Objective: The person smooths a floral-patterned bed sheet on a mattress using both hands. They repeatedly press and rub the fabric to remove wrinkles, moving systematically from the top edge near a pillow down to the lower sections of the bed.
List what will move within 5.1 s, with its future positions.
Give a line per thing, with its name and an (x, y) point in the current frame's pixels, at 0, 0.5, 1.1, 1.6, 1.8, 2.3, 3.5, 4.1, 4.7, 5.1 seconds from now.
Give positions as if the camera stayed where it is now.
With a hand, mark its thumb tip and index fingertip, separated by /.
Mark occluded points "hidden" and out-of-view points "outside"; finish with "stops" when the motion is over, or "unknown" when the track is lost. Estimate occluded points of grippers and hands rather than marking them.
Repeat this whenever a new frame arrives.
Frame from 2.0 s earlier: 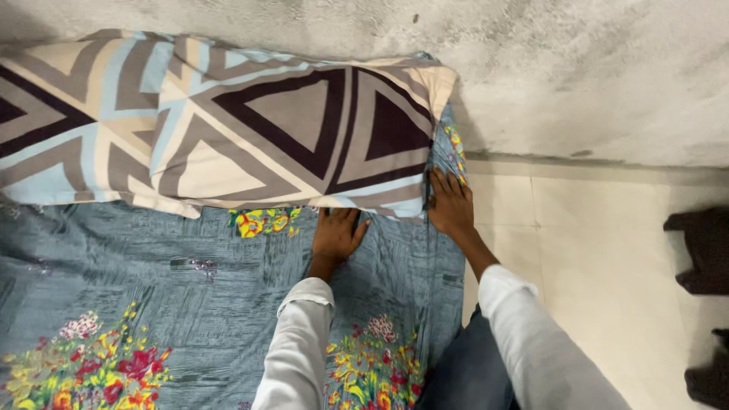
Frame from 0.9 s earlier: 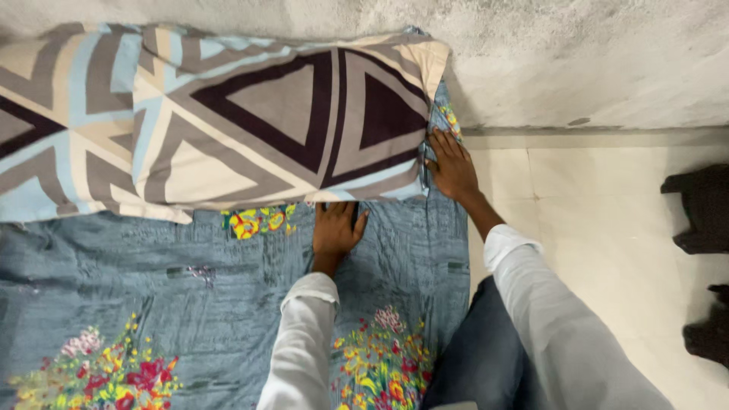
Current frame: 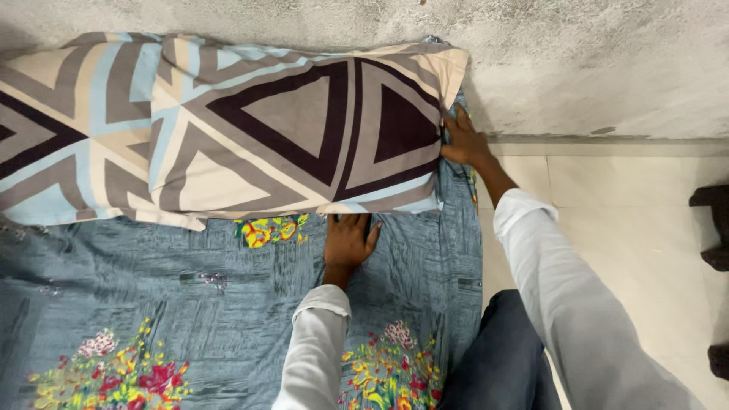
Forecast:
blue floral bed sheet: (222, 325) (174, 358) (147, 378) (154, 389) (152, 397) outside outside outside (15, 384) (7, 371)
left hand: (377, 223)/(366, 206) (378, 227)/(368, 208) (274, 213)/(252, 192) (311, 235)/(293, 210) (311, 222)/(291, 195) (220, 294)/(186, 279) (197, 313)/(158, 302) (53, 239)/(16, 227) (43, 236)/outside (16, 236)/outside
right hand: (435, 151)/(444, 111) (386, 258)/(403, 234) (396, 256)/(412, 234) (397, 260)/(411, 238) (396, 259)/(411, 233) (386, 262)/(401, 227) (174, 272)/(155, 245) (132, 251)/(116, 224) (44, 206)/(35, 184) (4, 211)/outside

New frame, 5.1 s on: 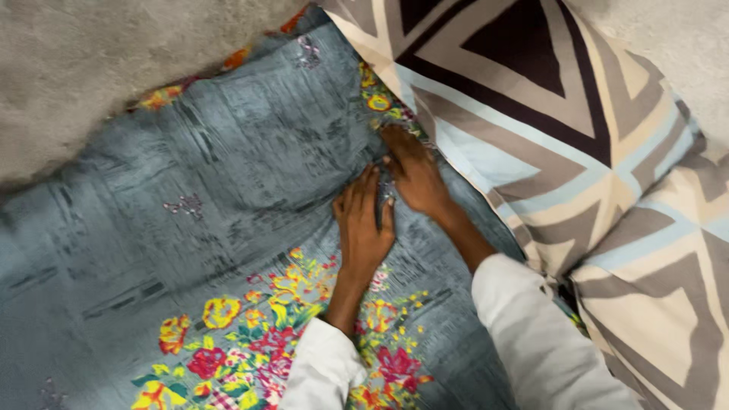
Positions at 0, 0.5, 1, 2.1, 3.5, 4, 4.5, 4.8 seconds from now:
blue floral bed sheet: (245, 325) (242, 307) (246, 293) (233, 275) (226, 281) (225, 286) (220, 320) (215, 331)
left hand: (387, 201)/(375, 170) (343, 190)/(322, 163) (338, 183)/(319, 160) (244, 182)/(210, 175) (246, 182)/(213, 174) (250, 184)/(212, 176) stops
right hand: (388, 162)/(384, 135) (355, 131)/(350, 104) (326, 77)/(314, 52) (292, 53)/(282, 31) (218, 122)/(206, 93) (249, 96)/(250, 73) (274, 83)/(282, 71) (222, 125)/(219, 104)

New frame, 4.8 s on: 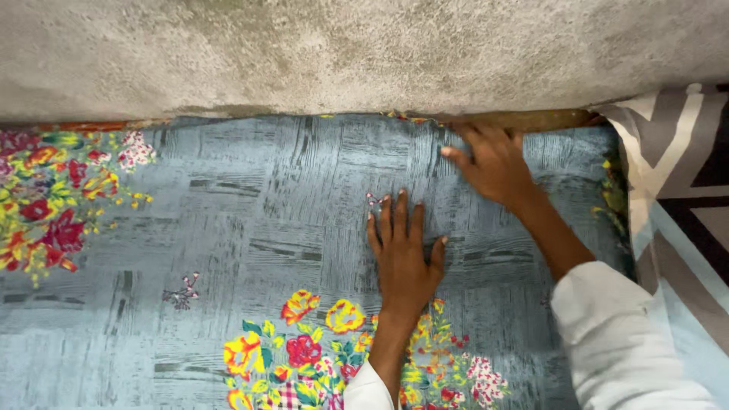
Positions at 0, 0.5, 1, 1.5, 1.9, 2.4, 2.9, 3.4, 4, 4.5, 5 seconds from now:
blue floral bed sheet: (319, 325) (313, 327) (319, 328) (324, 326) (333, 321) (345, 325) (354, 320) (350, 328) (350, 377) outside outside
left hand: (443, 238)/(419, 204) (441, 236)/(417, 204) (439, 237)/(417, 205) (437, 242)/(416, 209) (446, 250)/(424, 215) (448, 251)/(427, 216) (451, 249)/(429, 214) (446, 250)/(426, 217) (550, 377)/(586, 344) (572, 389)/(603, 366) outside
right hand: (450, 150)/(458, 126) (397, 143)/(400, 116) (381, 143)/(396, 115) (447, 156)/(468, 119) (516, 179)/(553, 148) (560, 195)/(595, 166) (563, 254)/(611, 228) (554, 307)/(600, 276) (582, 385)/(638, 357) outside outside

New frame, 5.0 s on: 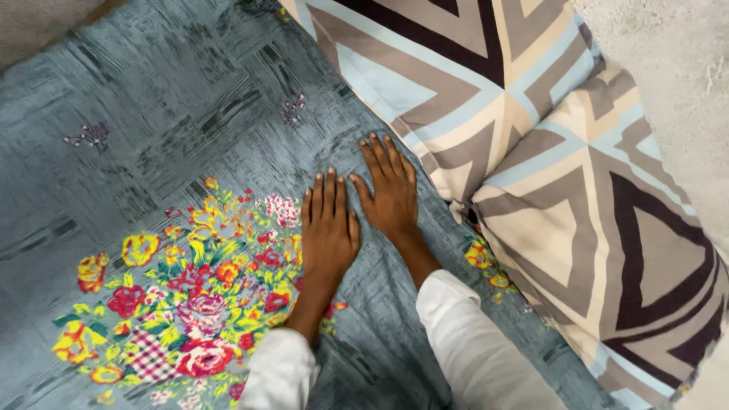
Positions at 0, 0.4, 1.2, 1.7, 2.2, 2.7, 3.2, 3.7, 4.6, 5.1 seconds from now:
blue floral bed sheet: (199, 290) (216, 305) (231, 327) (236, 330) (238, 346) (235, 350) (252, 382) outside outside outside
left hand: (353, 211)/(340, 176) (360, 213)/(348, 179) (363, 220)/(354, 184) (361, 218)/(352, 183) (353, 217)/(343, 184) (460, 285)/(461, 247) (471, 291)/(466, 248) (467, 294)/(464, 254) outside outside
right hand: (354, 175)/(364, 141) (403, 226)/(418, 192) (458, 273)/(481, 245) (486, 287)/(504, 272) (497, 309)/(515, 288) (491, 300)/(504, 276) (539, 353)/(562, 334) (555, 396)/(583, 373) outside outside

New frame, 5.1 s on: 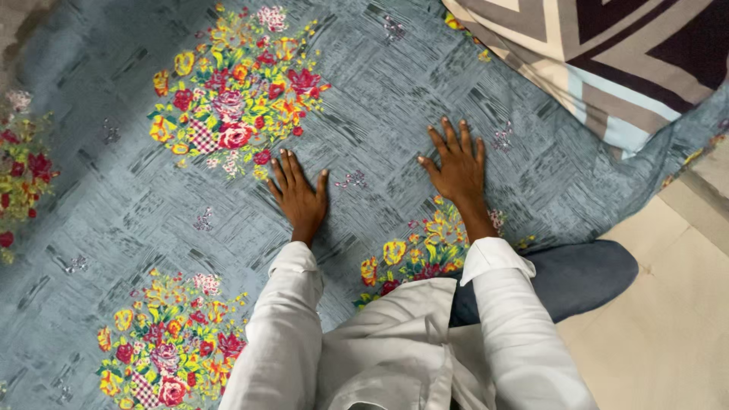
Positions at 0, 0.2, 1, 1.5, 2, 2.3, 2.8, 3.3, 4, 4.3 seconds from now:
blue floral bed sheet: (245, 165) (238, 169) (237, 165) (238, 170) (229, 168) (241, 151) (239, 143) (230, 162) (191, 174) (204, 168)
left hand: (328, 170)/(293, 149) (318, 159)/(286, 137) (334, 158)/(312, 134) (330, 165)/(308, 140) (303, 220)/(281, 200) (304, 203)/(282, 182) (307, 198)/(285, 178) (317, 188)/(293, 169) (376, 236)/(382, 204) (374, 234)/(377, 204)
right hand: (420, 159)/(431, 126) (418, 159)/(428, 127) (361, 176)/(363, 143) (406, 165)/(415, 135) (410, 190)/(414, 153) (432, 221)/(433, 182) (435, 217)/(434, 172) (426, 219)/(438, 191) (444, 234)/(455, 208) (491, 209)/(524, 197)

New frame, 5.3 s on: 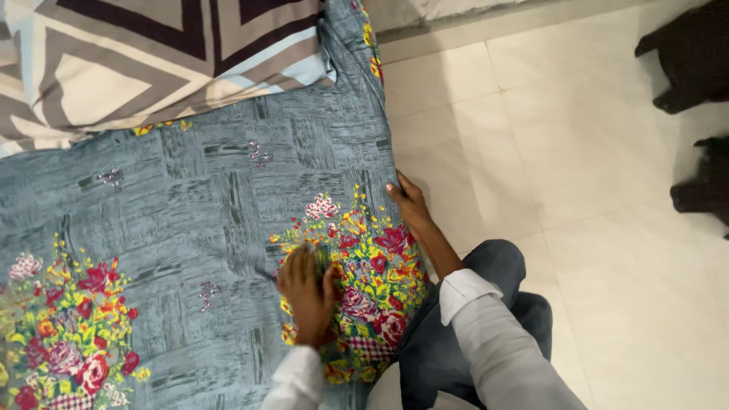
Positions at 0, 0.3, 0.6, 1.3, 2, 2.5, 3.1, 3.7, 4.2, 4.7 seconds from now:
blue floral bed sheet: (160, 307) (148, 300) (141, 279) (139, 245) (156, 253) (147, 206) (150, 215) stops
left hand: (329, 268)/(312, 246) (355, 162)/(338, 136) (353, 166)/(336, 141) (354, 162)/(337, 138) (341, 120)/(340, 96) (340, 97)/(329, 66) (339, 103)/(328, 72) stops
right hand: (387, 187)/(388, 169) (380, 163)/(379, 154) (367, 136)/(382, 110) (338, 63)/(350, 55) (353, 62)/(358, 57) (332, 32)/(345, 6) (321, 39)/(338, 12) (318, 21)/(315, 3) outside outside

